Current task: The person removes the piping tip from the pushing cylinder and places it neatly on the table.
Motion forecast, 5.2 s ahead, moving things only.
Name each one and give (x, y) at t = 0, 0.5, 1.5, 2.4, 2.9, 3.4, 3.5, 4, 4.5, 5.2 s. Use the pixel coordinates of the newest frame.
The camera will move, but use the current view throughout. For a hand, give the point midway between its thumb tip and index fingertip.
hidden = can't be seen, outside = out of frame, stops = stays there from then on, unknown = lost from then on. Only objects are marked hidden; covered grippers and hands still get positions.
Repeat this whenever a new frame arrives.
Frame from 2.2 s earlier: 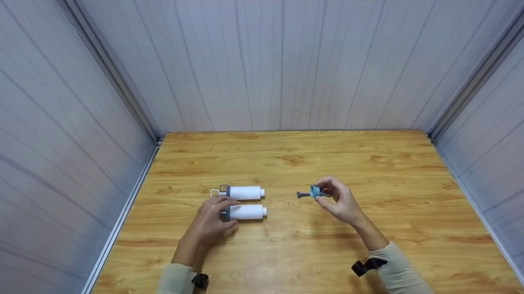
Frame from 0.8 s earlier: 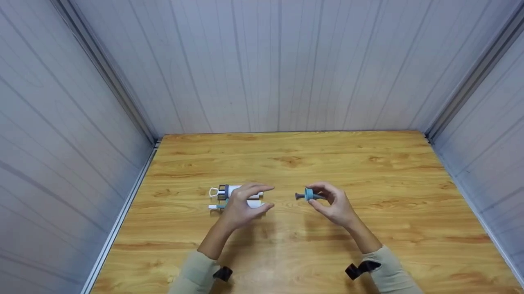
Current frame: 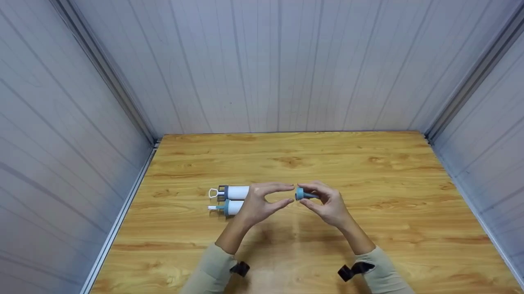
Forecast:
blue piping tip: (309, 195) (307, 196) (301, 194) stops

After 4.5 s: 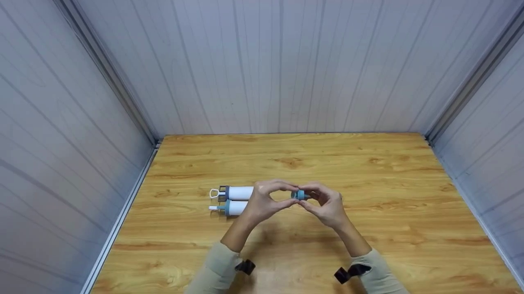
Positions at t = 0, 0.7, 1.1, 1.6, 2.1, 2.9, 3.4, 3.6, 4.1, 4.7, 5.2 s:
blue piping tip: (300, 195) (299, 196) (298, 195) (301, 193) (311, 190) (314, 193) (314, 202) (312, 206) (308, 211) (306, 214) (306, 214)
blue screw ring: (301, 195) (304, 194) (309, 192) (322, 190) (336, 190) (343, 195) (342, 203) (343, 206) (342, 210) (341, 214) (341, 215)
left hand: (295, 194) (294, 195) (290, 194) (293, 192) (303, 190) (307, 192) (307, 200) (305, 203) (302, 209) stops
right hand: (297, 194) (301, 193) (307, 193) (320, 190) (334, 189) (341, 195) (340, 202) (339, 204) (339, 209) stops

